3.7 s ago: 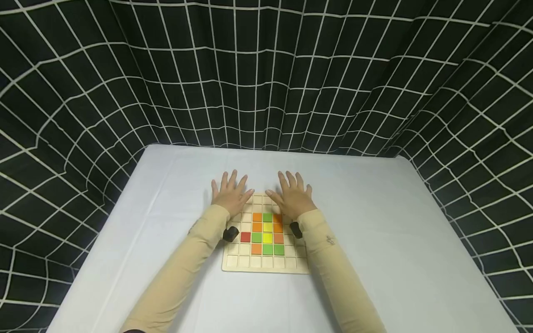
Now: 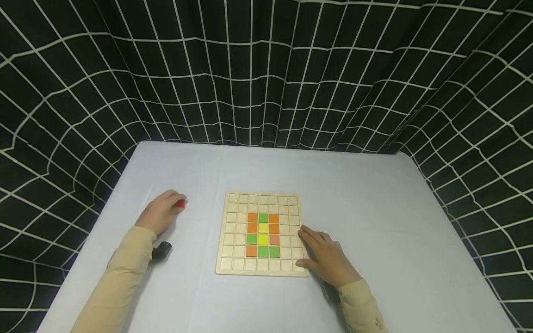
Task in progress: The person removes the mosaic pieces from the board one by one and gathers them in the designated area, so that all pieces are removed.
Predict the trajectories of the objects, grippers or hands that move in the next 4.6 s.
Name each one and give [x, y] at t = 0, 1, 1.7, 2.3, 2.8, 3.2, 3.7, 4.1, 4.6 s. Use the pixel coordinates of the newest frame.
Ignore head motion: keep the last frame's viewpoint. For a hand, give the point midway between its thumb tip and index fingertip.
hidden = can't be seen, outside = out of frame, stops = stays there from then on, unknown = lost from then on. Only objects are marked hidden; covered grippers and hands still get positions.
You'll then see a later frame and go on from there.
left hand: [188, 204] [180, 204] [219, 194] [258, 214] [259, 214] [259, 220] stops

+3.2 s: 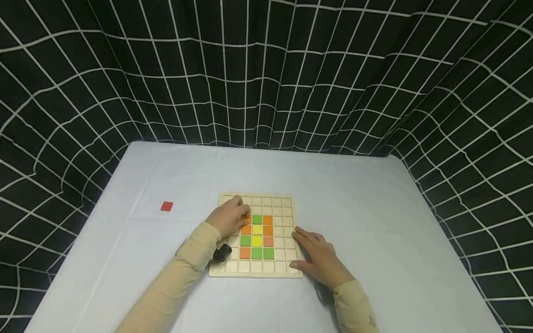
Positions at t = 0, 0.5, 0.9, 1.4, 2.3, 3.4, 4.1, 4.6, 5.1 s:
orange square tile: [247, 220] [248, 219] [248, 220] [247, 218] [216, 200] [178, 205] stops
left hand: [254, 222] [257, 220] [257, 220] [256, 222] [225, 201] [188, 206] [186, 207] [193, 204] [235, 209]

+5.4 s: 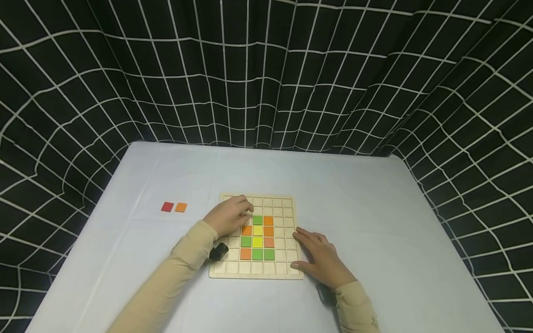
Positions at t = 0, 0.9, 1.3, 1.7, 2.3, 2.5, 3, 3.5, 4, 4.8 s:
green square tile: [257, 220] [258, 221] [258, 221] [257, 222] [233, 208] [220, 207] [201, 207] [197, 208] stops
left hand: [256, 214] [269, 221] [268, 223] [266, 222] [241, 209] [230, 207] [209, 206] [205, 209] [205, 210] [227, 210]

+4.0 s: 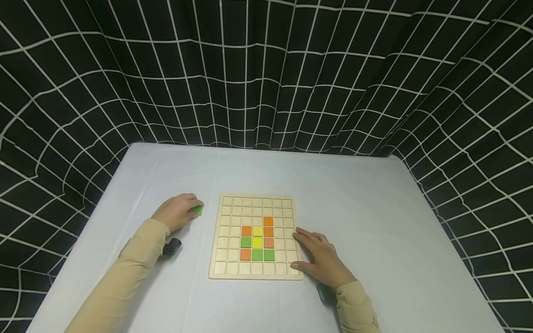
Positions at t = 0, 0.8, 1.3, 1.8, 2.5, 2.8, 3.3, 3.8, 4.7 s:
orange square tile: [268, 221] [268, 221] [268, 221] [268, 221] [269, 223] [269, 223] [261, 213] [226, 210] [212, 211]
left hand: [205, 211] [227, 211] [264, 211] [276, 222] [278, 225] [278, 225] [269, 215] [235, 212] [219, 211]

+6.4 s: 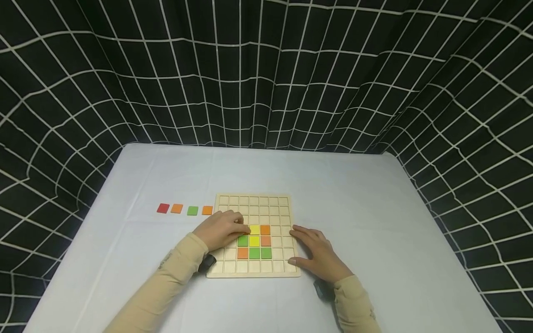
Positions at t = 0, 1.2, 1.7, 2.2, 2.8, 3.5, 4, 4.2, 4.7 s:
orange square tile: [243, 231] [218, 223] [204, 224] stops
left hand: [252, 235] [226, 227] [214, 225] [213, 226] [213, 226] [251, 238] [253, 244] stops

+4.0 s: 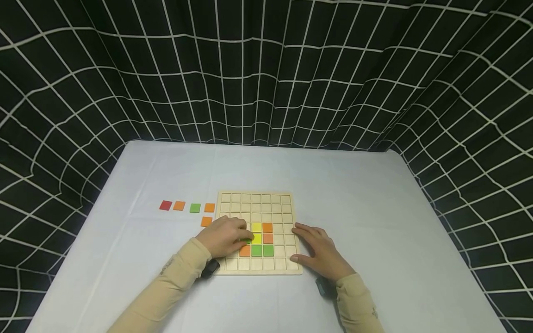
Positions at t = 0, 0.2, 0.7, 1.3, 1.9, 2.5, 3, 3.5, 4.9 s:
green square tile: [247, 240] [247, 240] [246, 240] [245, 240] [240, 231] [228, 224] [217, 220] [203, 219] [193, 222]
left hand: [255, 242] [255, 244] [254, 243] [252, 243] [248, 234] [236, 227] [224, 223] [211, 221] [201, 224]

